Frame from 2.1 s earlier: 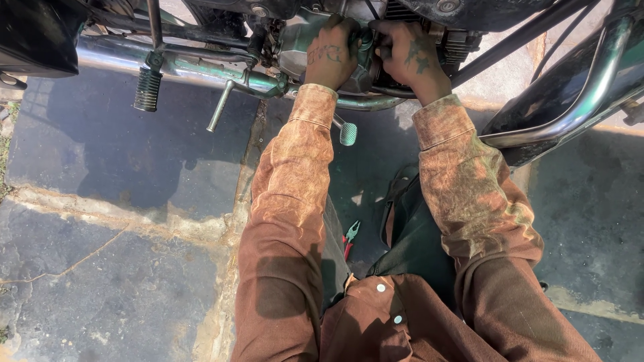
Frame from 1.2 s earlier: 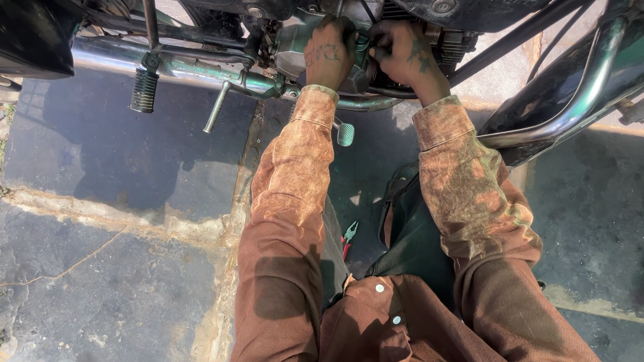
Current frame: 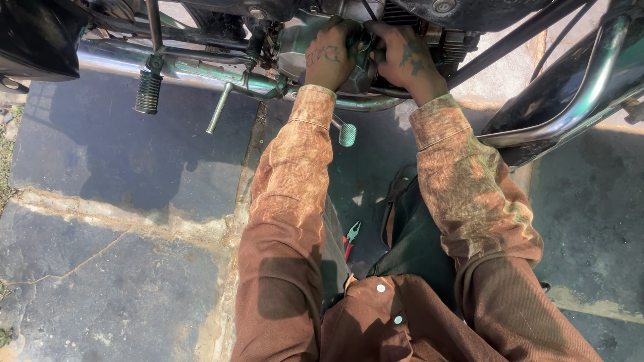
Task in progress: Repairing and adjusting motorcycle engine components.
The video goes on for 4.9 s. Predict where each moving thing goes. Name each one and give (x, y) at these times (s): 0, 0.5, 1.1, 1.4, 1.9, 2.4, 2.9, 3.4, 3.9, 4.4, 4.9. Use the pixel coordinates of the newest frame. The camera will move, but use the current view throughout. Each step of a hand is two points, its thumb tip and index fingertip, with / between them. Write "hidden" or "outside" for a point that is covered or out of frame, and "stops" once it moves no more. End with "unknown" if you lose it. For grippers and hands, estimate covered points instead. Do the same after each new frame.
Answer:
left hand: (360, 44)/(358, 28) (353, 36)/(356, 28) (354, 37)/(350, 33) (358, 40)/(359, 32) (361, 46)/(360, 28) (359, 43)/(356, 33) (357, 44)/(361, 30) (356, 43)/(363, 27) (354, 48)/(359, 31) (352, 37)/(348, 39) (347, 37)/(347, 36)
right hand: (376, 55)/(367, 23) (375, 52)/(372, 34) (375, 51)/(375, 36) (373, 52)/(370, 40) (369, 51)/(366, 41) (369, 64)/(363, 15) (368, 65)/(367, 21) (373, 65)/(370, 27) (374, 62)/(371, 34) (372, 60)/(372, 37) (376, 62)/(373, 39)

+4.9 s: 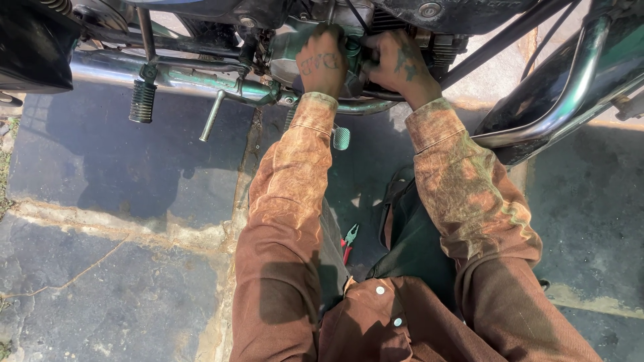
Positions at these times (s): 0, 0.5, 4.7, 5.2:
black control cable: (358, 18) (354, 19) hidden (341, 10)
left hand: (338, 40)/(337, 39) (360, 45)/(342, 50) (349, 71)/(321, 19) (352, 90)/(331, 34)

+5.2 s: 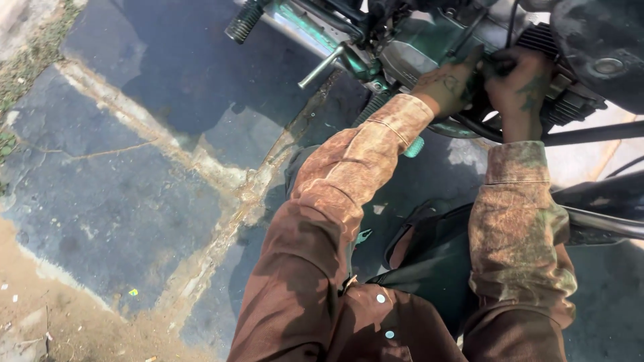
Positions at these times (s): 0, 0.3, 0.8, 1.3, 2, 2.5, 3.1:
black control cable: (511, 24) (511, 35) (511, 39) (509, 36) (513, 33) (517, 38) (513, 43)
left hand: (469, 107)/(483, 42) (465, 105)/(476, 56) (461, 106)/(468, 55) (458, 107)/(475, 50) stops
right hand: (485, 65)/(495, 60) (485, 65)/(494, 57) (483, 58)/(500, 63) (481, 57)/(496, 64) (495, 57)/(501, 47) (496, 67)/(490, 38) (492, 66)/(488, 42)

